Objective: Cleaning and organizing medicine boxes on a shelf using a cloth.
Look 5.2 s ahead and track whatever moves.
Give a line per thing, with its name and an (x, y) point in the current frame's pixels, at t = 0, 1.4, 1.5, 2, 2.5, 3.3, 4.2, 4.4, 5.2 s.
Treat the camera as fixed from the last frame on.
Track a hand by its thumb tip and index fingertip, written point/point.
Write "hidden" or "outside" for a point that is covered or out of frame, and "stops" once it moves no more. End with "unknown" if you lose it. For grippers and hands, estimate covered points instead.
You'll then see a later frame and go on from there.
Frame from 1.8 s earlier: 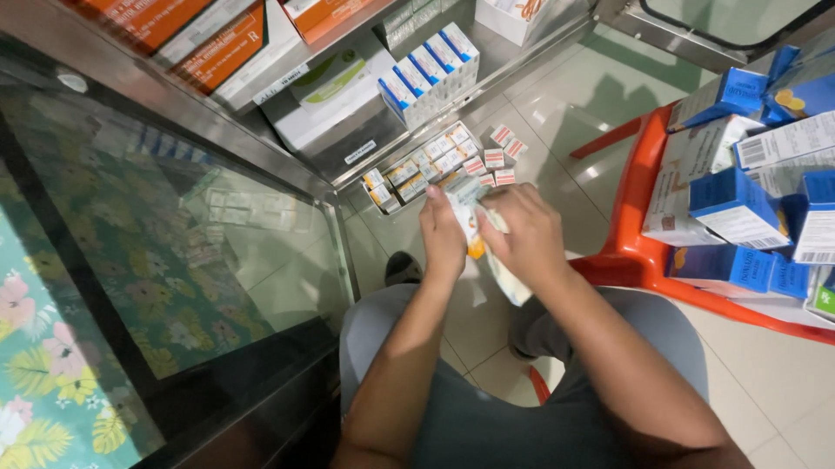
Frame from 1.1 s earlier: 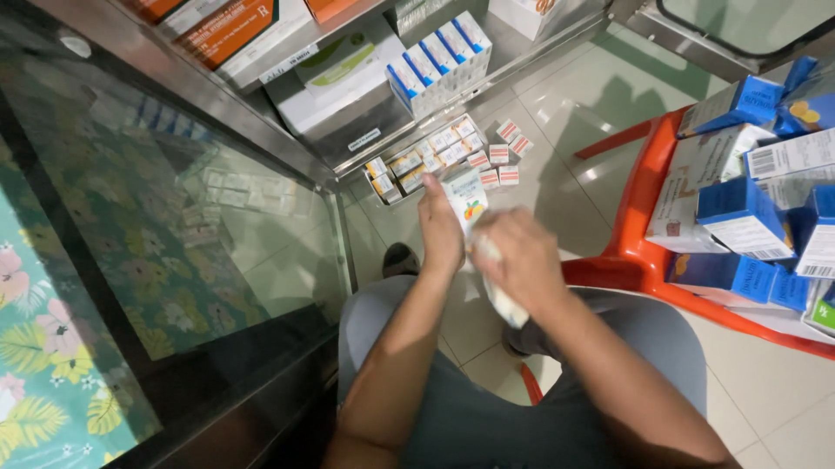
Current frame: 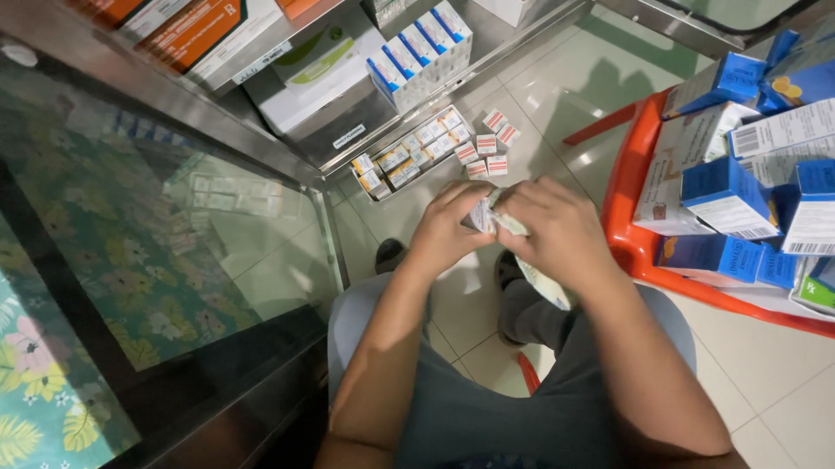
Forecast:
white and orange multivitamin box: (481, 215) (440, 197) (434, 195) (442, 200) (448, 201) (452, 207) (456, 197) (465, 211) (458, 204)
pale yellow patterned cloth: (538, 267) (487, 274) (478, 285) (500, 269) (498, 268) (495, 277) (482, 284) (505, 264) (489, 277)
left hand: (502, 231)/(492, 190) (388, 169)/(429, 160) (385, 166)/(428, 163) (392, 173)/(437, 168) (401, 183)/(429, 166) (403, 177)/(443, 161) (417, 179)/(454, 167) (424, 176)/(461, 167) (412, 184)/(454, 173)
right hand: (483, 222)/(501, 221) (458, 232)/(465, 221) (438, 249)/(451, 239) (468, 228)/(476, 220) (466, 225)/(474, 215) (461, 240)/(471, 228) (449, 252)/(458, 239) (485, 213)/(491, 209) (461, 243)/(469, 230)

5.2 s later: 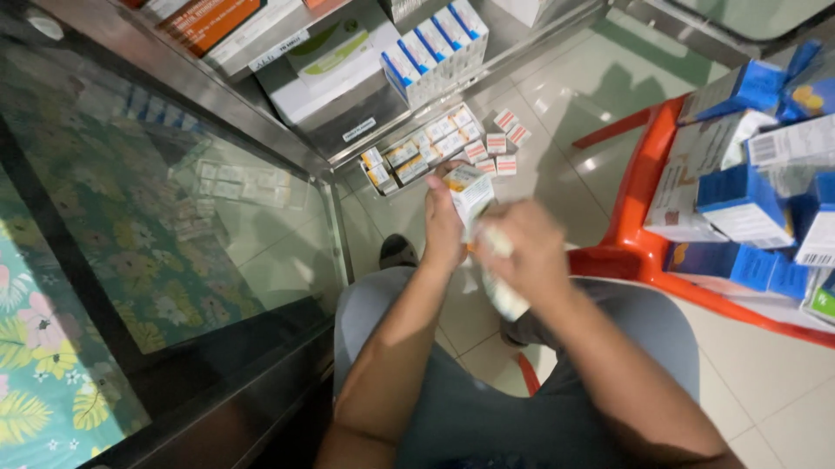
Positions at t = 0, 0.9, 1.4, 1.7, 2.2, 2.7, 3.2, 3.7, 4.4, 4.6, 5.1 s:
white and orange multivitamin box: (470, 199) (475, 203) (478, 213) (476, 212) (479, 211) (475, 202) (471, 199) (458, 198) (469, 193) (481, 198) (489, 190)
pale yellow patterned cloth: (500, 274) (503, 271) (509, 260) (508, 263) (517, 251) (510, 272) (516, 258) (498, 275) (501, 279) (509, 260) (550, 250)
left hand: (424, 176)/(466, 167) (436, 179)/(483, 172) (438, 176)/(481, 172) (443, 180)/(482, 170) (445, 184)/(482, 171) (449, 195)/(480, 172) (436, 175)/(460, 170) (411, 170)/(424, 165) (437, 184)/(461, 162) (450, 189)/(469, 166) (513, 231)/(476, 155)
right hand: (472, 238)/(480, 225) (475, 226)/(480, 217) (492, 211)/(502, 204) (486, 209)/(497, 202) (496, 196)/(506, 192) (484, 224)/(488, 214) (499, 202)/(504, 195) (471, 232)/(482, 215) (473, 236)/(479, 227) (493, 203)/(500, 199) (539, 195)/(552, 184)

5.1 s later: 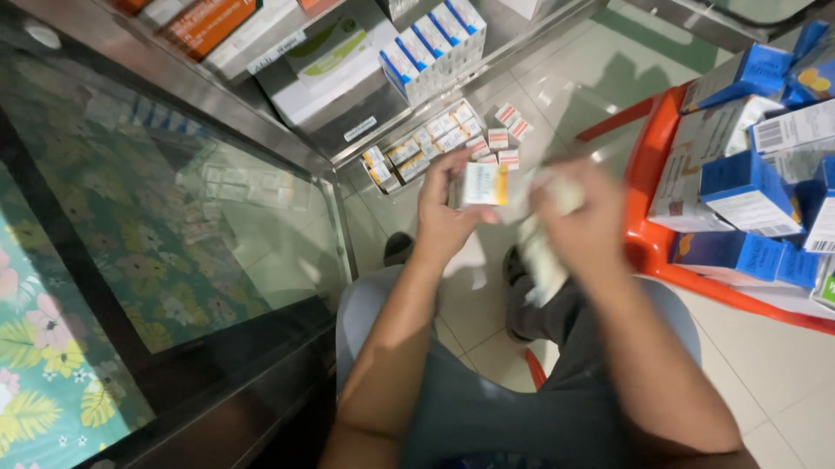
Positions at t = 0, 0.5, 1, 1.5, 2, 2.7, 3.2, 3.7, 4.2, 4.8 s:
white and orange multivitamin box: (483, 185) (487, 201) (453, 193) (445, 184) (472, 190) (449, 162) (429, 96) outside hidden hidden
pale yellow patterned cloth: (545, 245) (518, 282) (489, 252) (500, 265) (515, 266) (492, 225) (476, 162) outside hidden hidden
left hand: (507, 226)/(470, 151) (502, 201)/(489, 180) (408, 143)/(449, 152) (400, 163)/(439, 136) (455, 165)/(450, 149) (439, 152)/(433, 132) (430, 90)/(401, 76) outside unknown
right hand: (534, 190)/(547, 179) (466, 246)/(471, 225) (478, 201)/(487, 189) (474, 224)/(482, 207) (480, 212)/(488, 176) (448, 178)/(456, 151) (444, 114)/(452, 85) outside unknown

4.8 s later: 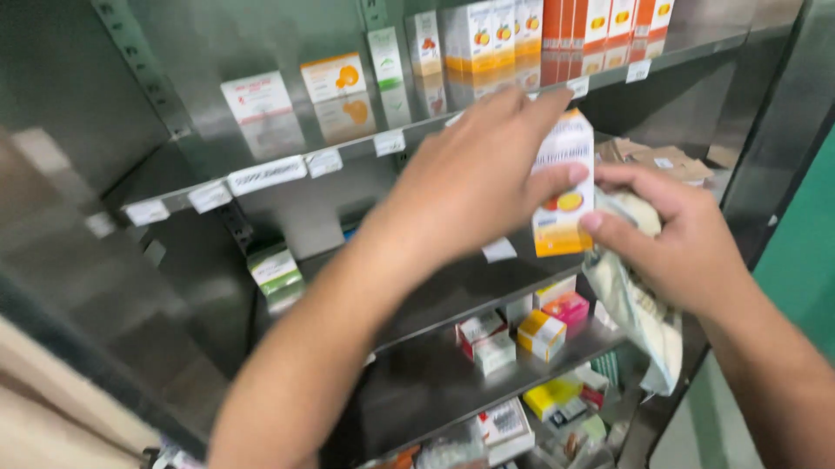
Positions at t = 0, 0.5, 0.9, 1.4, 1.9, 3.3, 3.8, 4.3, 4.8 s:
white and orange multivitamin box: (562, 184) (530, 51) (501, 98) (516, 95) (516, 95) hidden hidden hidden hidden
pale yellow patterned cloth: (635, 289) (664, 99) (637, 85) (628, 94) (663, 89) outside outside outside outside
left hand: (581, 174)/(570, 92) (538, 26)/outside (513, 82)/(506, 36) (506, 87)/(477, 90) (573, 12)/outside outside outside outside outside
right hand: (586, 220)/(585, 175) outside outside outside outside outside outside outside outside

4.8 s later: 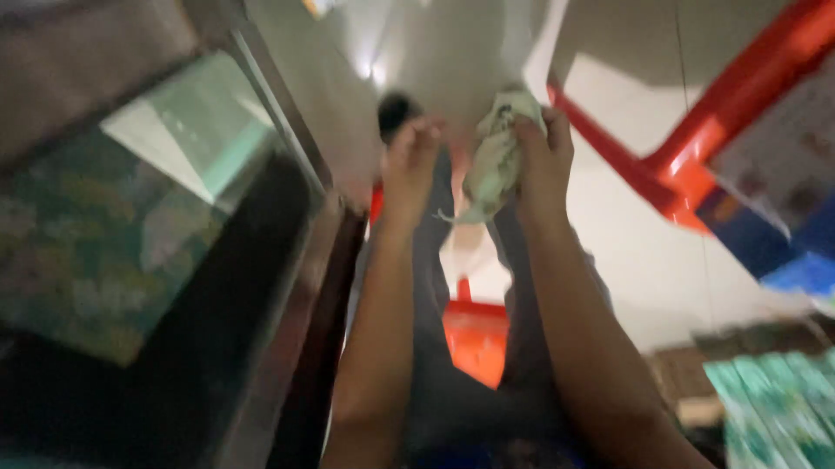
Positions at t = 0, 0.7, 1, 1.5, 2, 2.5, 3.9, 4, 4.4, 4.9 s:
pale yellow patterned cloth: (497, 156) (457, 151) (456, 160) (407, 137) (405, 123) (450, 150) (443, 303) (436, 309) (434, 318) (432, 327)
white and orange multivitamin box: outside outside outside outside outside (371, 42) (429, 173) stops
left hand: (436, 129)/(430, 121) (429, 120)/(441, 100) (441, 131)/(455, 115) (346, 17)/outside (331, 11)/(285, 2) (283, 101)/(297, 43) (370, 263)/(393, 231) (370, 264)/(395, 233) (373, 287)/(401, 249) (378, 284)/(409, 250)
right hand: (518, 120)/(524, 117) (461, 95)/(477, 66) (465, 106)/(478, 86) (397, 87)/(401, 59) (393, 68)/(403, 35) (467, 88)/(477, 69) (440, 262)/(447, 253) (427, 271)/(440, 259) (413, 282)/(433, 269) (417, 288)/(426, 285)

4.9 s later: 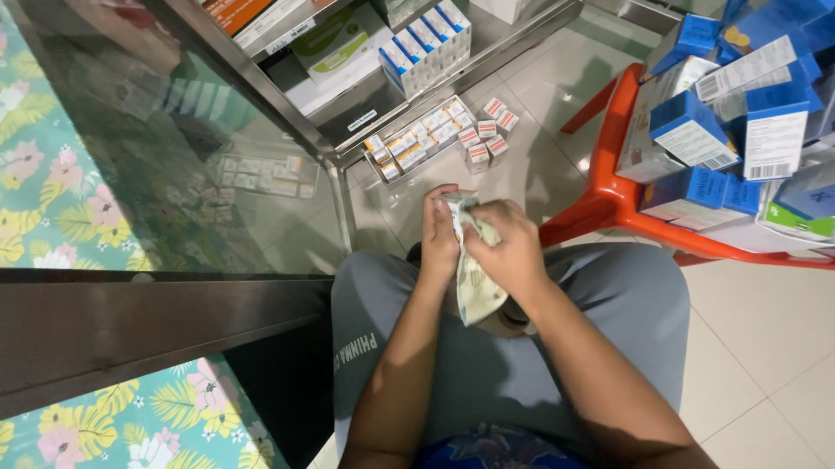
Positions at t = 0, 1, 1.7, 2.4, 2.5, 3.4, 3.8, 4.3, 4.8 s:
pale yellow patterned cloth: (478, 271) (489, 267) (483, 261) (486, 285) (488, 270) (485, 280) (474, 301) (481, 292) (486, 288)
white and orange multivitamin box: (459, 218) (465, 229) (462, 230) (461, 224) (464, 231) (455, 224) (445, 221) stops
left hand: (436, 199)/(455, 185) (445, 204)/(461, 189) (443, 205)/(461, 190) (434, 201)/(453, 187) (438, 202)/(455, 188) (427, 197)/(447, 183) (411, 197)/(431, 181) stops
right hand: (462, 225)/(469, 214) (482, 218)/(490, 204) (475, 218)/(484, 205) (465, 243)/(472, 232) (471, 227)/(478, 218) (467, 236)/(476, 222) (447, 259)/(450, 252) (454, 253)/(463, 243) (459, 247)/(471, 239)

